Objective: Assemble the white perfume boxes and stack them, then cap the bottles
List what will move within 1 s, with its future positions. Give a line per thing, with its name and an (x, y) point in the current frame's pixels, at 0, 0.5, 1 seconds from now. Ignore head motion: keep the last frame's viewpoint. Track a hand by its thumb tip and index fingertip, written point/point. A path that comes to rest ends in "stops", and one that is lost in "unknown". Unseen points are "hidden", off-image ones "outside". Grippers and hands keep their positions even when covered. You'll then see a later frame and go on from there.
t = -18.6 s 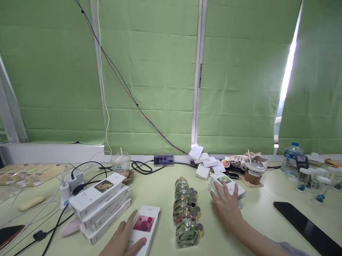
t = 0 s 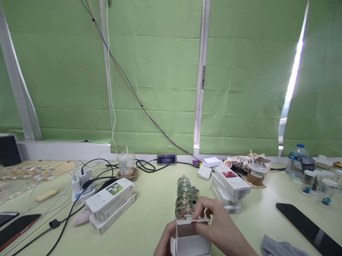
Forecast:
white perfume box with golden flower picture: (191, 240) (191, 245) (205, 220)
right hand: (199, 227)/(195, 225) (210, 234)/(204, 218) (223, 228)/(215, 211)

